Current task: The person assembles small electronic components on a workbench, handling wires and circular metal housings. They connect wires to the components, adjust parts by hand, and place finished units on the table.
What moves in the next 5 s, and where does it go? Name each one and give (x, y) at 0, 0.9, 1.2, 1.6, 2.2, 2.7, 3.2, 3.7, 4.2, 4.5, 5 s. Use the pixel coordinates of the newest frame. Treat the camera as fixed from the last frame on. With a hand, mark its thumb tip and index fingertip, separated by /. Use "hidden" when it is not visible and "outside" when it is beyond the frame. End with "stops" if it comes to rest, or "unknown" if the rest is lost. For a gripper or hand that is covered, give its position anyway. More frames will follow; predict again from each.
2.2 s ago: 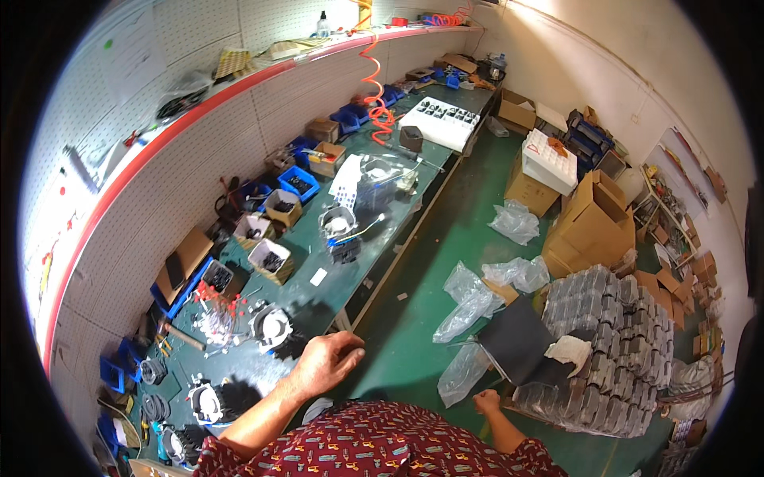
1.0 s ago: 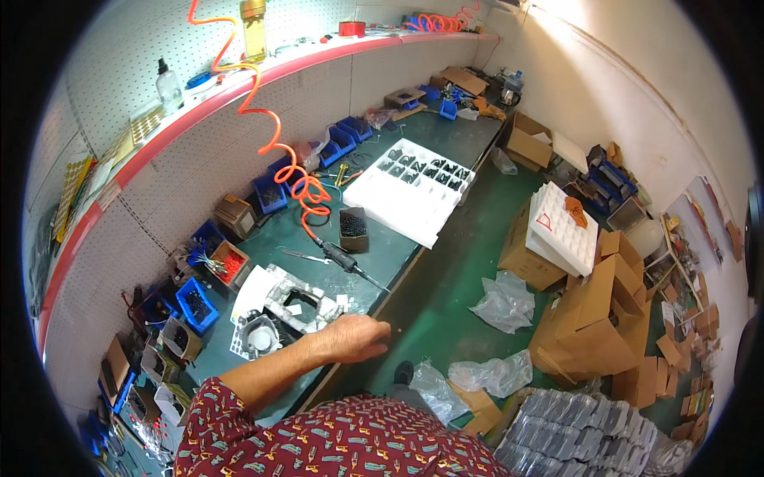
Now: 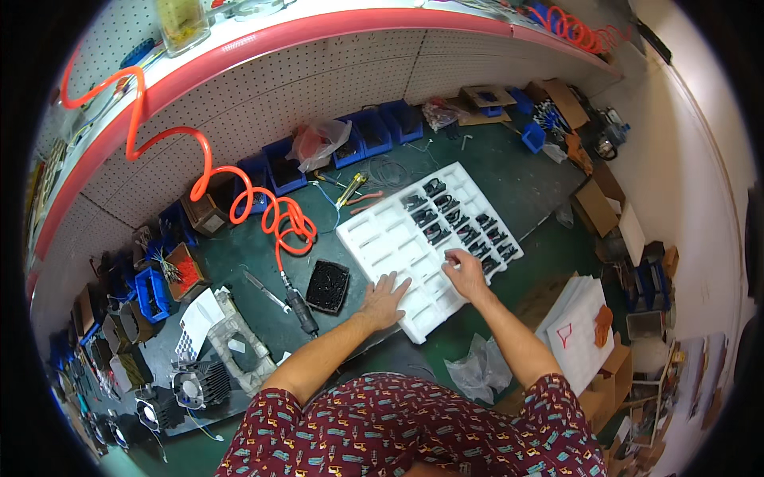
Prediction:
bunch of grey ring gaskets: (389, 172) (392, 179) (395, 182) (405, 176) (425, 208) (341, 373) (270, 387) (256, 375) (248, 399) (248, 383) (244, 380)
grey ring gasket: hidden hidden hidden hidden hidden hidden (164, 420) (192, 377) (186, 391) (189, 385) (191, 382)
left hand: (402, 315)/(408, 280) (404, 293)/(398, 270) (404, 293)/(398, 270) (405, 293)/(396, 268) (390, 267)/(377, 251) (278, 420)/(281, 413) (174, 431)/(177, 427) (184, 377)/(190, 378) (190, 385)/(195, 386) (188, 382)/(192, 382) (199, 382)/(200, 383)
right hand: (445, 267)/(447, 254) (399, 171)/(396, 165) (390, 173)/(392, 167) (397, 165)/(400, 162) (390, 202)/(391, 205) (296, 380)/(293, 374) (235, 395)/(240, 396) (222, 370)/(226, 368) (213, 388)/(216, 386) (214, 372)/(216, 371) (211, 374)/(215, 373)

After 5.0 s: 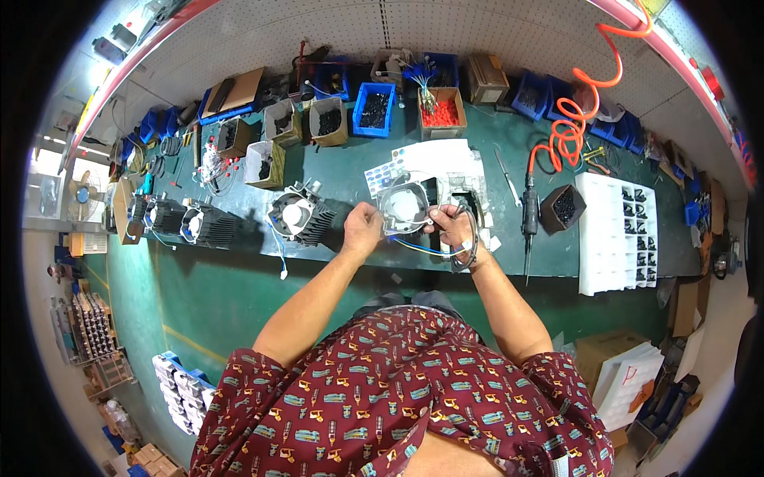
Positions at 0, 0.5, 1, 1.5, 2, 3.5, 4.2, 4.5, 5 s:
bunch of grey ring gaskets: (466, 236) (473, 236) (449, 253) (449, 251) (531, 221) (349, 267) (336, 273) (326, 273) (323, 271)
grey ring gasket: hidden hidden hidden hidden hidden (294, 229) (308, 212) stops
left hand: (382, 214)/(380, 216) (381, 220)/(382, 225) (390, 228)/(388, 232) (389, 227)/(384, 229) (394, 232)/(387, 227) (264, 225)/(263, 232) (285, 210)/(282, 211) stops
right hand: (434, 211)/(430, 213) (436, 211)/(433, 212) (429, 229)/(433, 221) (430, 228)/(434, 222) (495, 177)/(487, 184) (332, 219)/(331, 229) (307, 242)/(315, 239) stops

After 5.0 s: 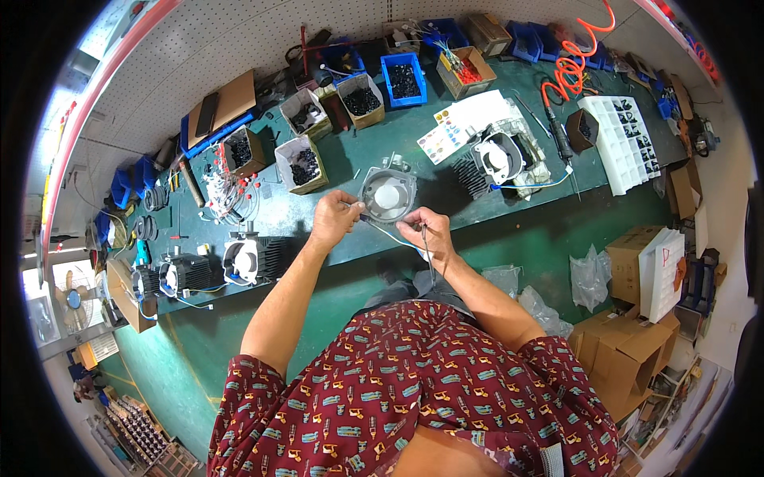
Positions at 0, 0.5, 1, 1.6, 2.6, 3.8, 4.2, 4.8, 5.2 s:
bunch of grey ring gaskets: (426, 252) (446, 239) (494, 190) (312, 250) (294, 263) (294, 298) (290, 299) (293, 303) (274, 297)
grey ring gasket: hidden hidden hidden hidden (122, 228) (246, 260) (241, 262) stops
left hand: (362, 204)/(356, 206) (372, 209)/(366, 214) (385, 220)/(381, 216) (292, 272)/(296, 274) (150, 253)/(156, 254) (248, 265)/(246, 265) (240, 268)/(245, 269) (263, 303)/(269, 295) (232, 304)/(239, 290)
right hand: (398, 225)/(404, 222) (426, 208)/(430, 208) (448, 144)/(448, 160) (249, 212)/(269, 219) (261, 226)/(255, 219) (282, 274)/(284, 271) (280, 274)/(285, 271) (283, 276)/(289, 273) (277, 285)/(277, 280)

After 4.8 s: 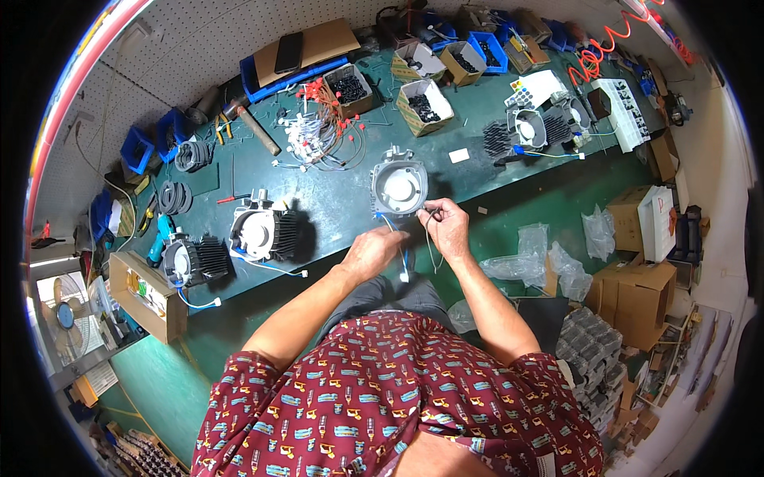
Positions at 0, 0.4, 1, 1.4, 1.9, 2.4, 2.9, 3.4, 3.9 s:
bunch of grey ring gaskets: (432, 241) (436, 224) (375, 211) (297, 262) (261, 231) (294, 190) (235, 209) (240, 213) (255, 203)
left hand: (396, 246)/(404, 236) (390, 238)/(391, 222) (365, 251)/(375, 248) (278, 288)/(294, 280) (232, 239)/(234, 244) (251, 232)/(242, 226) (247, 234)/(242, 237) (247, 237)/(247, 242) (232, 240)/(239, 237)
right hand: (420, 212)/(425, 208) (447, 208)/(441, 204) (412, 199)/(388, 194) (299, 260)/(282, 256) (287, 254)/(294, 243) (293, 211)/(292, 206) (256, 212)/(248, 202) (257, 208)/(247, 199) (269, 203)/(265, 202)

